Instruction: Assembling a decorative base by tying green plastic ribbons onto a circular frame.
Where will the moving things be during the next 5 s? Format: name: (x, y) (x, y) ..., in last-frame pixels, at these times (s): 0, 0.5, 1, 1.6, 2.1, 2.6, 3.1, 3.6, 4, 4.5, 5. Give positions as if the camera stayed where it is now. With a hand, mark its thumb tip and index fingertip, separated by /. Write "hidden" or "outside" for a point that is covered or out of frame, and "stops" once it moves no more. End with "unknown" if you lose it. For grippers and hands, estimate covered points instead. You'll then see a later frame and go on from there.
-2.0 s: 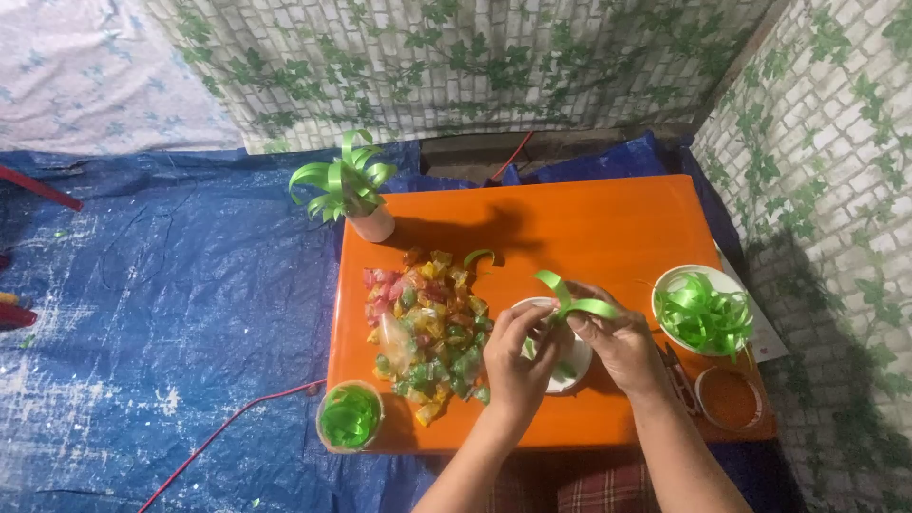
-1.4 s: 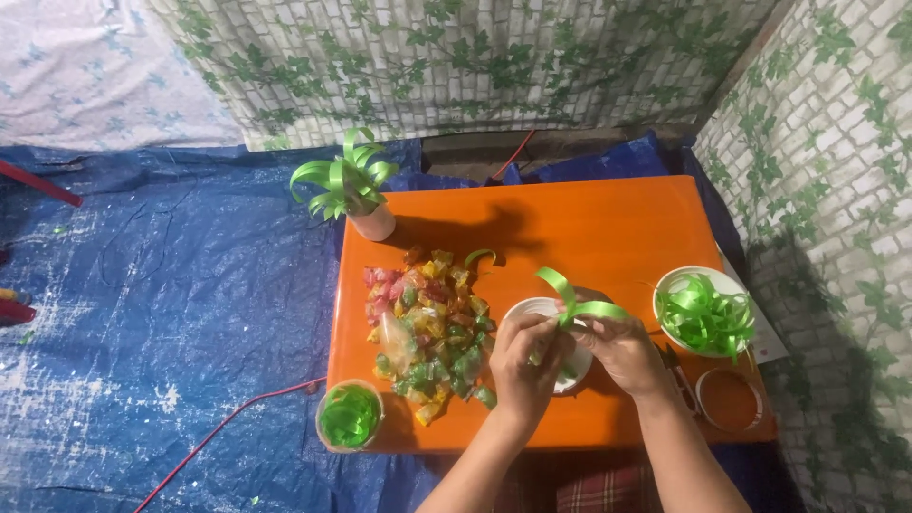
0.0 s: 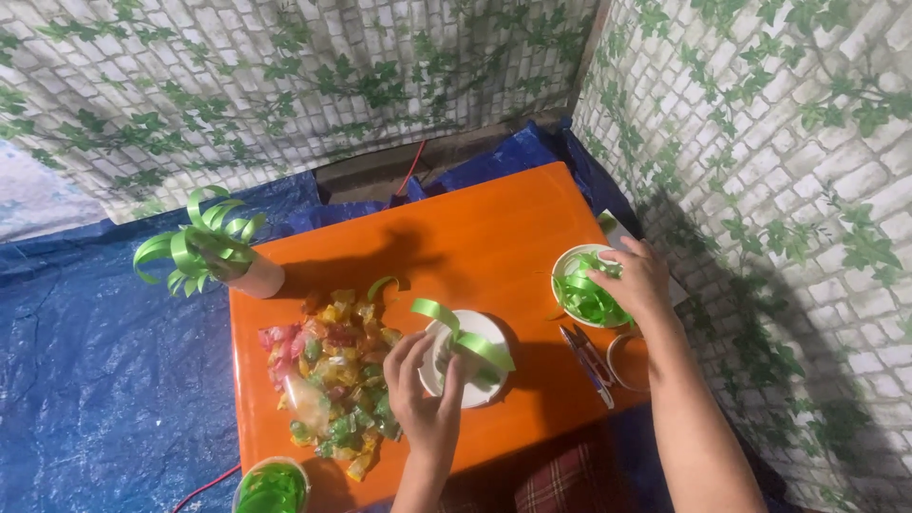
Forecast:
white round base with ribbon-topped stem: (463, 358) (462, 360) (462, 361) (452, 370) (452, 370) (457, 372) stops
curled green ribbon strip: hidden (607, 265) (624, 250) (565, 362) (545, 361) (540, 291) (521, 291) (498, 286) (486, 297) (490, 303) (476, 301)
left hand: (455, 357)/(429, 337) (445, 363)/(421, 343) (433, 369)/(420, 351) (555, 422)/(537, 384) (535, 401)/(542, 419) (460, 362)/(436, 337) (447, 353)/(444, 347) (464, 349)/(450, 329) (464, 353)/(452, 334) (460, 348)/(451, 333) (462, 349)/(456, 340)
right hand: (590, 273)/(601, 258) (591, 270)/(599, 269) (620, 260)/(615, 262) (566, 349)/(547, 347) (546, 391)/(531, 393) (531, 318)/(530, 310) (511, 324)/(506, 312) (481, 313)/(485, 312) (465, 327)/(476, 329) (474, 330)/(485, 330) (463, 336)/(474, 338)

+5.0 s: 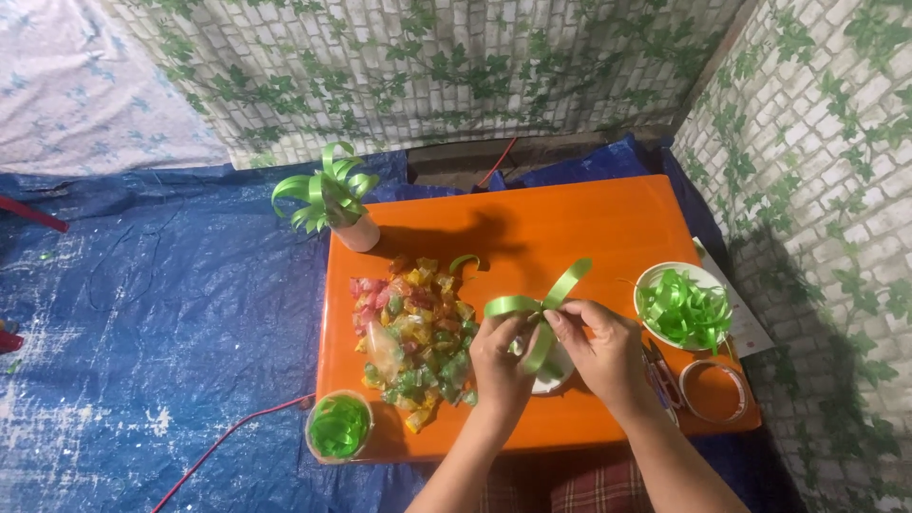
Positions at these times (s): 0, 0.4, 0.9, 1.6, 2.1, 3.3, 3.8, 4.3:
curled green ribbon strip: (567, 282) (577, 296) (575, 319) (572, 287) stops
left hand: (540, 327)/(536, 317) (546, 332)/(544, 314) (541, 324)/(539, 310) (538, 326)/(536, 310) (542, 328)/(537, 322) (554, 338)/(535, 304) (532, 371)/(501, 320) (533, 375)/(492, 323)
right hand: (548, 312)/(557, 317) (558, 319)/(554, 327) (570, 329)/(565, 307) (562, 322)/(545, 328) (551, 333)/(548, 315) (588, 336)/(580, 313) (572, 364)/(580, 332) (682, 314)/(691, 301)

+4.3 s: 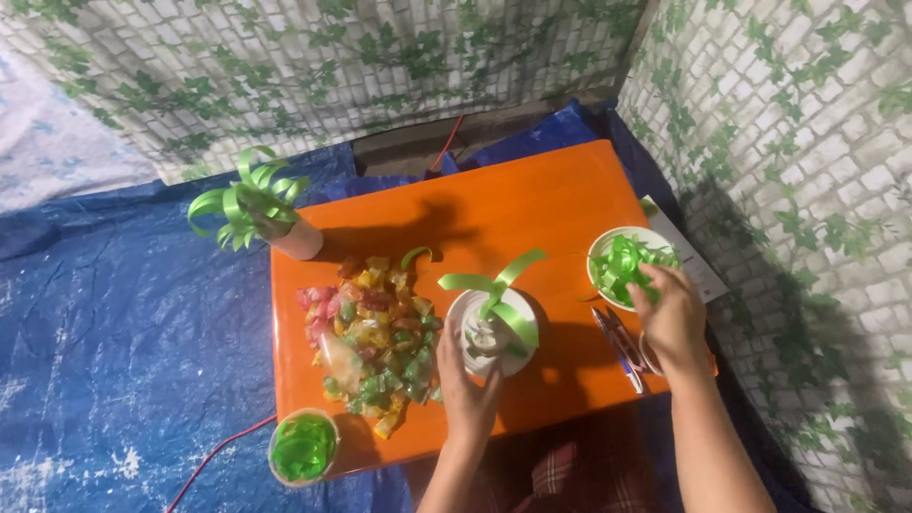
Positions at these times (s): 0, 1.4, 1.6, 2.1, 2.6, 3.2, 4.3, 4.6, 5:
curled green ribbon strip: hidden (571, 272) (567, 271) (575, 348) (549, 363) (495, 392) (455, 403) (443, 388) (442, 335)
left hand: (497, 364)/(447, 319) (480, 338)/(463, 310) (473, 342)/(454, 315) (509, 379)/(509, 361) (540, 393)/(540, 393) (513, 391)/(512, 389) (502, 373)/(488, 358) (484, 362)/(485, 347) (473, 319)/(478, 307)
right hand: (633, 282)/(642, 266) (570, 289)/(584, 268) (573, 279)/(583, 288) (580, 322)/(577, 306) (550, 358)/(553, 346) (539, 394)/(533, 382) (495, 383)/(507, 381) (497, 377)/(502, 366) (522, 336)/(520, 304)

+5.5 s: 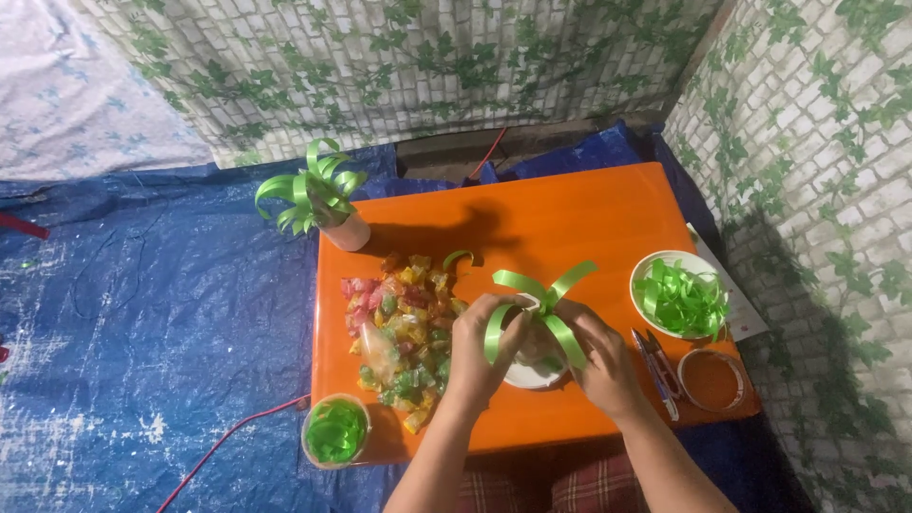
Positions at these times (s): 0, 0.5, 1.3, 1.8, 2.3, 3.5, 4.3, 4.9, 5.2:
curled green ribbon strip: (494, 328) (496, 318) (498, 311) (500, 321) (502, 330) (513, 331) (532, 342) (504, 336) (520, 335)
left hand: (529, 314)/(531, 299) (533, 318)/(531, 305) (529, 333)/(526, 322) (521, 329)/(520, 315) (528, 332)/(528, 314) (531, 336)/(529, 309) (528, 327)/(523, 299) (522, 328)/(527, 322) (515, 322)/(515, 310)
right hand: (547, 340)/(540, 319) (554, 333)/(543, 320) (546, 329)/(535, 334) (542, 331)/(535, 340) (550, 321)/(551, 323) (542, 327)/(544, 331) (551, 318)/(546, 316) (545, 322)/(540, 316) (545, 322)/(541, 317)

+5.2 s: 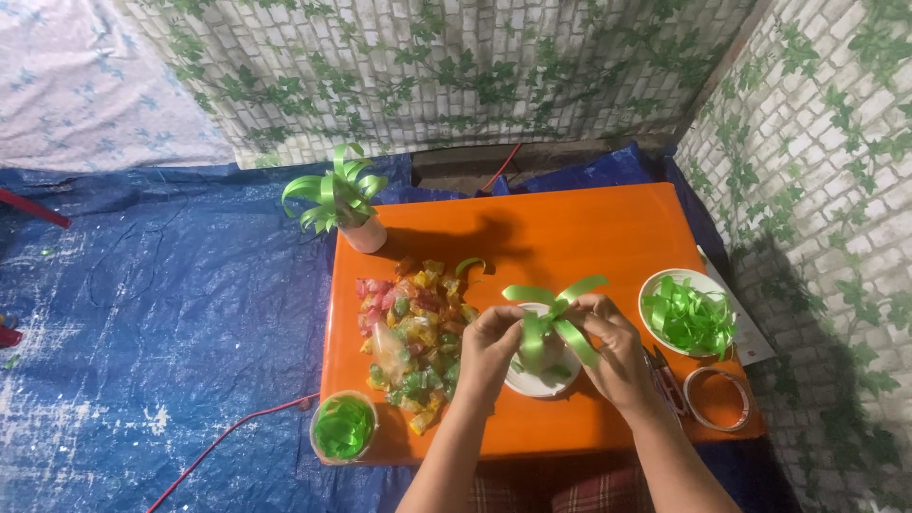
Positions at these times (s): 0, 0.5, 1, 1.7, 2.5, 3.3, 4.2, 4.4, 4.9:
curled green ribbon strip: (581, 288) (583, 287) (584, 289) (581, 288) (579, 304) (585, 315) (588, 329) (587, 331) (582, 344)
curled green ribbon strip: (532, 339) (489, 335) (552, 379) (599, 366) (568, 375) (559, 372) (579, 366) stops
left hand: (526, 327)/(527, 315) (522, 329)/(519, 318) (536, 355)/(539, 352) (552, 348)/(527, 309) (542, 351)/(533, 313) (545, 353)/(541, 320) (547, 359)/(544, 326) (545, 353)/(542, 326) (547, 349)/(543, 327)
right hand: (557, 327)/(553, 322) (554, 344)/(553, 326) (564, 358)/(568, 326) (580, 346)/(574, 335) (560, 344)/(549, 340) (552, 341)/(547, 336) (558, 333)/(550, 334) (558, 332)/(548, 335) (548, 343)/(552, 343)

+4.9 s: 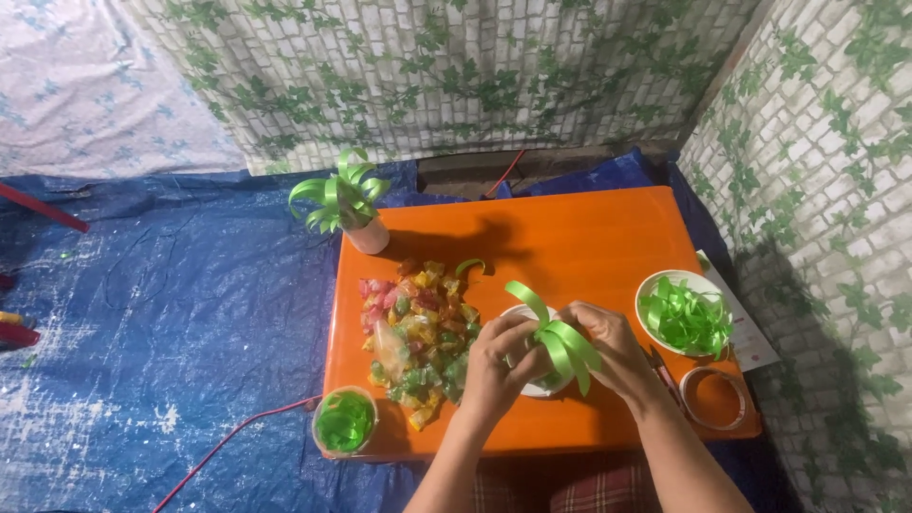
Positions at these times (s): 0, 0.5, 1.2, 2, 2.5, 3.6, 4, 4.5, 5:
curled green ribbon strip: (576, 341) (587, 316) (572, 291) (578, 310) (582, 306) (578, 295) (570, 293) stops
curled green ribbon strip: (577, 365) (582, 359) (574, 315) (579, 316) (580, 317) stops
left hand: (542, 345)/(538, 324) (525, 361)/(537, 317) (542, 348)/(523, 316) (546, 352)/(539, 325) (545, 348)/(541, 324) stops
right hand: (543, 339)/(547, 340) (556, 347)/(550, 330) (545, 338)/(544, 317) (547, 339)/(547, 335) (552, 343)/(551, 340) (675, 295)/(678, 281) (674, 288)/(673, 288) (693, 277)/(689, 269) (691, 284)/(692, 278)

